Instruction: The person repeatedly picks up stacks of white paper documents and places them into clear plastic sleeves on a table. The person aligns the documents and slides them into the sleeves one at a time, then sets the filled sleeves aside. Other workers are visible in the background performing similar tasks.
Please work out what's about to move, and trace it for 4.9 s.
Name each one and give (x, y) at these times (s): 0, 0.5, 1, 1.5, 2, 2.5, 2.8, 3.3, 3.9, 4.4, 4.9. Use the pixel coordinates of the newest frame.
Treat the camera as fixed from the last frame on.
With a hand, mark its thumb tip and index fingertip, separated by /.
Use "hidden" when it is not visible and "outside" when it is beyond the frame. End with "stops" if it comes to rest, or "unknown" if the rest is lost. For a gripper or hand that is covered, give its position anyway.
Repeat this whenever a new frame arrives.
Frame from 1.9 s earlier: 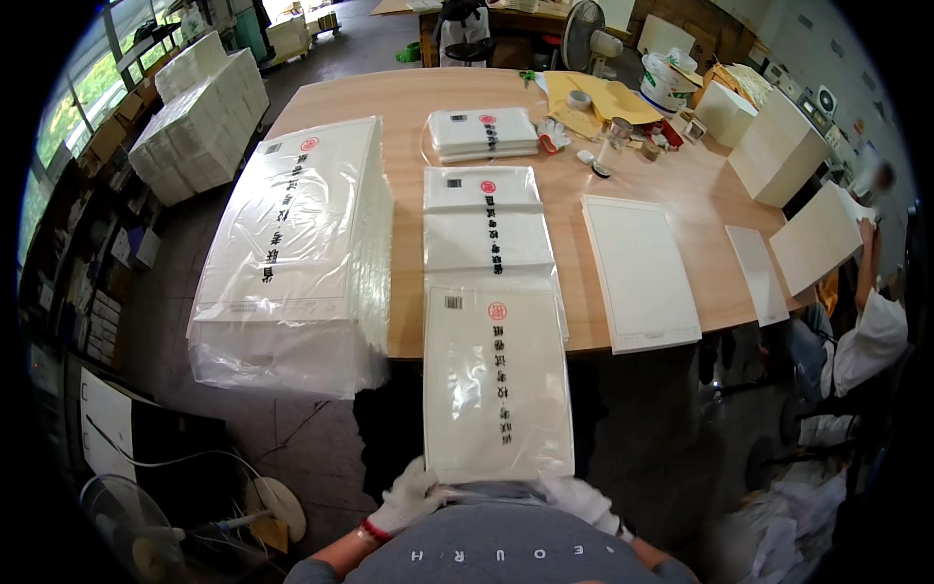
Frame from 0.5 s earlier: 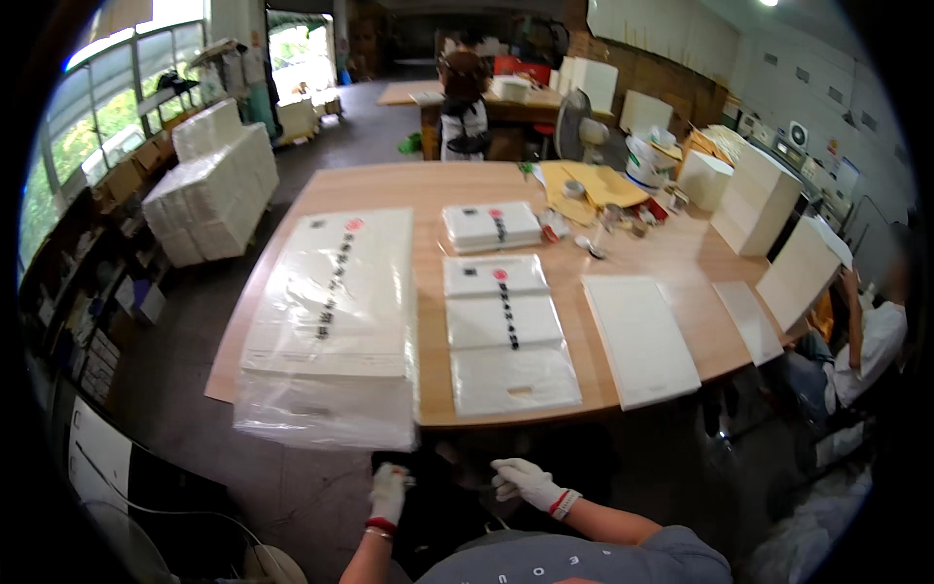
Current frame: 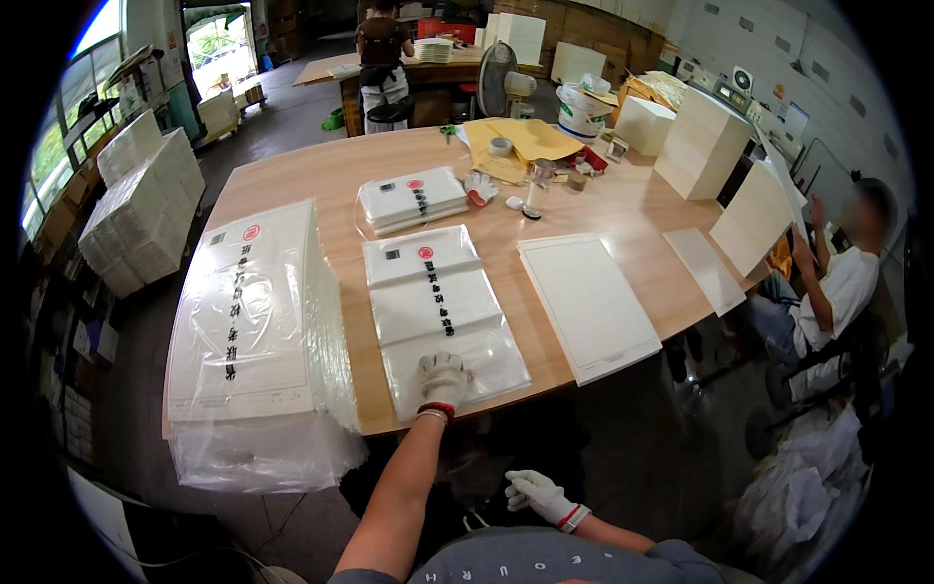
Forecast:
clear printed plastic sleeve: (442, 317) (437, 308) (445, 320) (441, 339) (453, 339) (449, 337) (449, 337) (449, 337) (446, 357) (467, 368) (478, 441)
white paper document set: (588, 304) (588, 304) (588, 304) (588, 304) (593, 301) (593, 346) (557, 395) (592, 372) (474, 420) (480, 430) (478, 444)
left hand: (465, 368)/(457, 363) (445, 357)/(445, 360) (454, 344)/(459, 354) (463, 321)/(464, 314) (441, 386)/(430, 359) (550, 401)/(566, 401) (520, 453)/(514, 422) (489, 388)/(481, 349) (496, 420)/(500, 394) (418, 422)/(413, 415) (439, 546)/(441, 537)
right hand: (517, 478)/(508, 474) (455, 361)/(448, 364) (479, 366)/(481, 359) (442, 368)/(446, 367) (570, 383)/(577, 354) (568, 415)/(566, 408) (603, 409)/(588, 408) (584, 431)/(586, 413) (523, 392)/(538, 371) (532, 405)/(542, 373) (557, 522)/(553, 498)

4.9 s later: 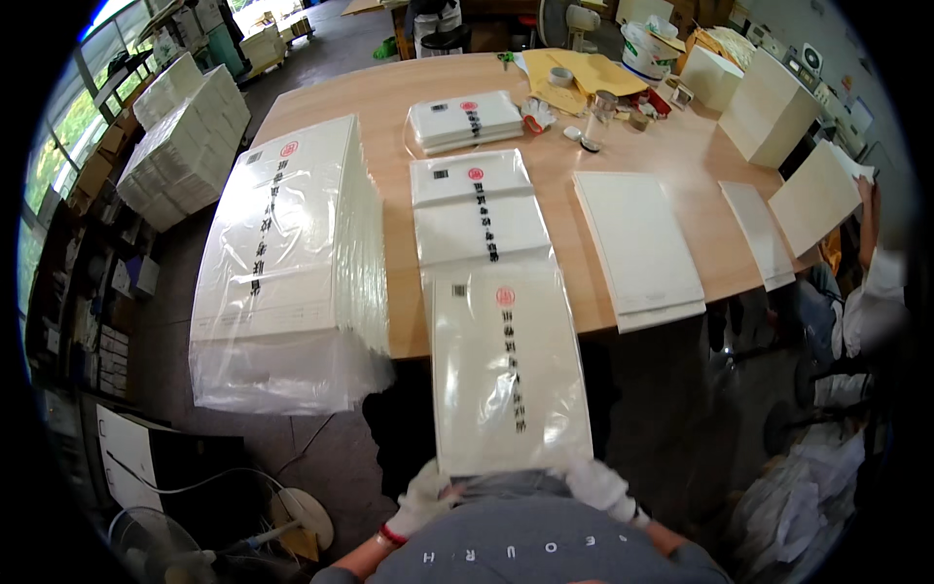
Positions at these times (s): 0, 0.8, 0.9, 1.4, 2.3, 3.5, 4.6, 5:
clear printed plastic sleeve: (509, 377) (295, 219) (279, 216) stops
white paper document set: (509, 380) (293, 203) (277, 202) (277, 217) stops
left hand: (451, 484)/(455, 475) (212, 367)/(217, 372) (198, 348)/(199, 351) (362, 402)/(365, 399) (428, 403)/(422, 399) (433, 397)/(430, 395) (440, 407)/(431, 395) (498, 305)/(490, 301)
right hand: (572, 477)/(574, 450) (402, 328)/(382, 327) (373, 330)/(355, 327) (527, 389)/(531, 368) (573, 398)/(580, 402) (558, 408)/(566, 413) (568, 399)/(577, 401) (541, 386)/(543, 382)

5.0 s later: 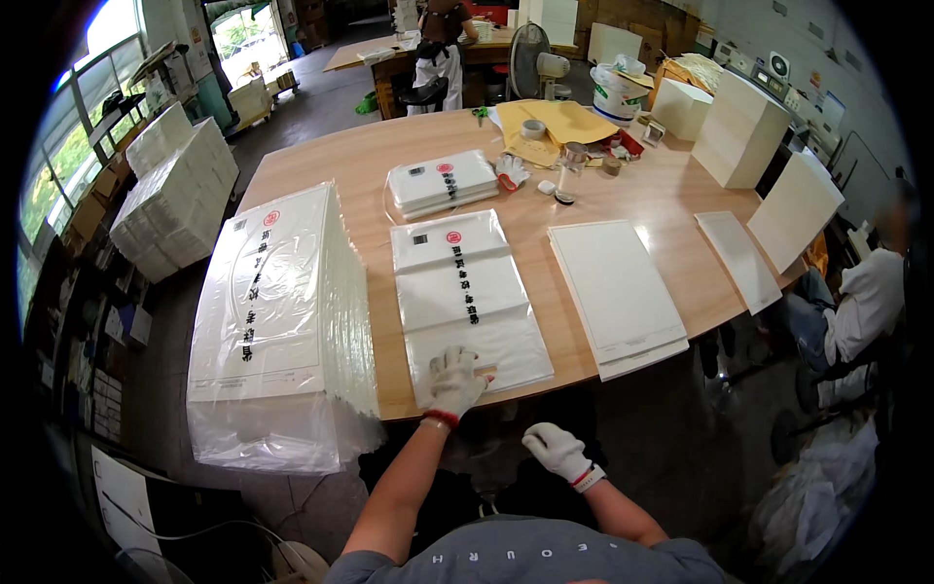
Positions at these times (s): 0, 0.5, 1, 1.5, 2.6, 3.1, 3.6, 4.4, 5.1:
clear printed plastic sleeve: (467, 302) (471, 304) (478, 311) (473, 315) (468, 313) (463, 311) (480, 335) (497, 397) (490, 435)
white paper document set: (616, 291) (616, 291) (616, 291) (623, 288) (576, 369) (563, 372) (501, 402) (501, 428) (490, 437)
left hand: (481, 366)/(472, 363) (484, 349)/(479, 349) (491, 309)/(493, 300) (461, 363)/(446, 331) (555, 460)/(545, 421) (468, 326)/(460, 303) (519, 406)/(525, 380) (445, 465)/(436, 455) (468, 517)/(471, 517)
right hand: (527, 440)/(529, 436) (493, 352)/(489, 355) (480, 351)/(476, 338) (593, 364)/(610, 330) (553, 421)/(559, 408) (597, 434)/(596, 427) (550, 400)/(572, 376) (566, 450)/(574, 414) (611, 463)/(604, 456)

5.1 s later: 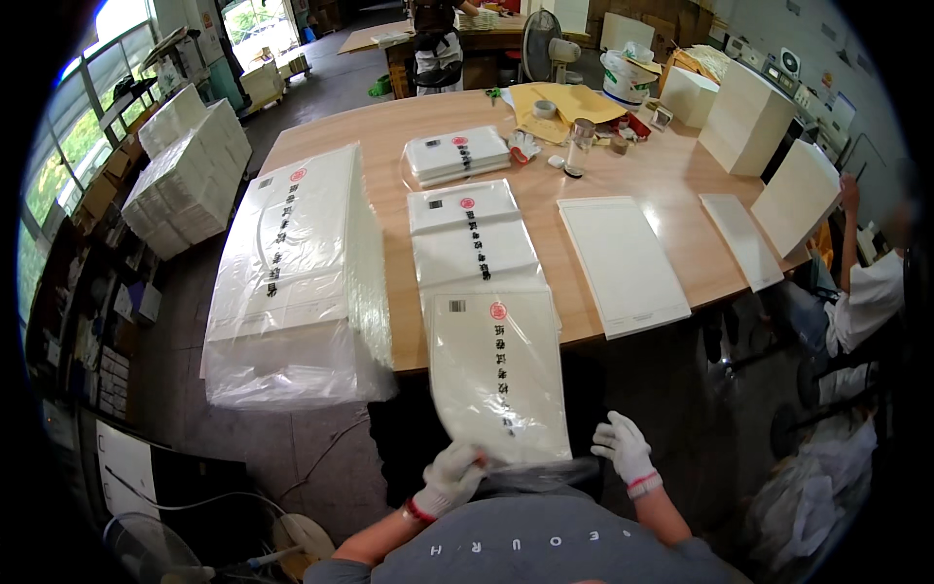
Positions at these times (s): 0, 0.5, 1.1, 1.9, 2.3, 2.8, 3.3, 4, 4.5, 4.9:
clear printed plastic sleeve: (499, 383) (307, 242) (285, 247) stops
white paper document set: (499, 383) (307, 230) (285, 244) stops
clear printed plastic sleeve: (476, 255) (476, 255) (476, 255) (479, 259) (488, 262) (489, 264) (480, 269) (480, 269) (477, 267) (495, 269)
white paper document set: (623, 263) (623, 263) (623, 263) (623, 263) (623, 263) (624, 261) (614, 300) (587, 330) (574, 327) (523, 336)
left hand: (476, 467)/(479, 466) (221, 354)/(227, 354) (460, 405)/(462, 397) (432, 260)/(441, 261) (507, 275)/(505, 261) (488, 313)/(480, 277) (576, 358)/(584, 357) (554, 410)/(565, 377) (510, 260)/(517, 251) (538, 319)/(538, 299)
right hand: (616, 423)/(609, 417) (395, 339)/(381, 327) (524, 415)/(520, 420) (513, 311)/(520, 311) (493, 312)/(492, 302) (600, 339)/(614, 312) (595, 356)/(595, 353) (574, 370)/(573, 361) (605, 389)/(604, 370) (548, 331)/(574, 308)

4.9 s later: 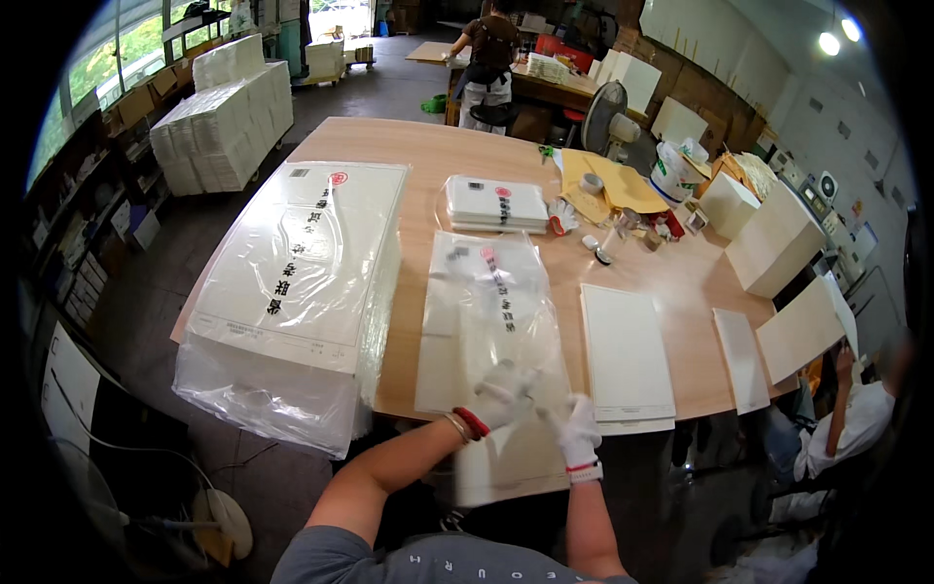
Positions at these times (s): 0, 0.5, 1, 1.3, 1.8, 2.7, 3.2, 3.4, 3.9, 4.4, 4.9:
clear printed plastic sleeve: (504, 336) (488, 355) (490, 430) (486, 451) (495, 449) (295, 243) stops
white paper document set: (511, 409) (480, 434) (488, 451) (488, 452) (496, 451) (295, 240) stops
clear printed plastic sleeve: hidden hidden (491, 324) (491, 324) (491, 324) (491, 324) (492, 325) (493, 325) (492, 327) (486, 342) (500, 351)
left hand: (534, 401)/(540, 381) (435, 384)/(427, 361) (416, 496)/(410, 490) (416, 538)/(422, 528) (456, 528)/(455, 529) (365, 450)/(367, 446) (493, 378)/(482, 378) (490, 368)/(484, 370) (496, 341)/(495, 336) (501, 386)/(504, 347) (517, 443)/(532, 427)
right hand: (539, 414)/(570, 397) (539, 405)/(560, 378) (532, 515)/(551, 488) (522, 554)/(521, 540) (521, 517)/(512, 508) (417, 473)/(407, 467) (498, 479)/(491, 473) (503, 414)/(495, 409) (521, 392)/(530, 386) (524, 423)/(527, 410) (606, 400)/(613, 395)

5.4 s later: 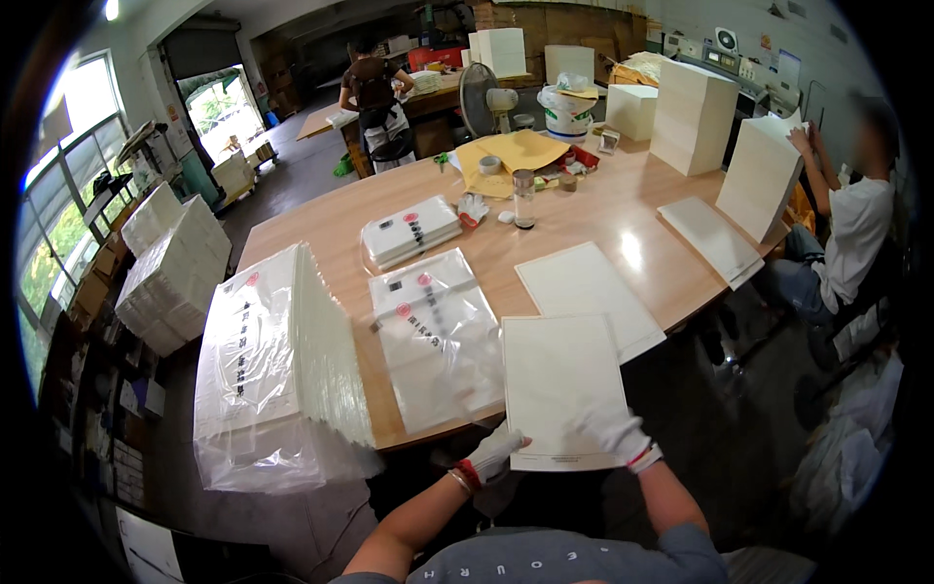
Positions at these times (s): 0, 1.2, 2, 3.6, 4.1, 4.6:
clear printed plastic sleeve: (436, 353) (461, 346) (465, 381) (246, 350) stops
white paper document set: (563, 391) (510, 391) (470, 436) (244, 347) stops
left hand: (528, 439)/(530, 414) (526, 376)/(528, 359) (432, 456)/(410, 441) (218, 470)/(220, 465) (458, 419)/(454, 412) (461, 384)/(460, 382)
right hand: (580, 427)/(579, 420) (534, 409)/(538, 393) (539, 430)/(545, 393) (323, 453)/(316, 450) (502, 473)/(498, 471) (482, 402)/(477, 400)

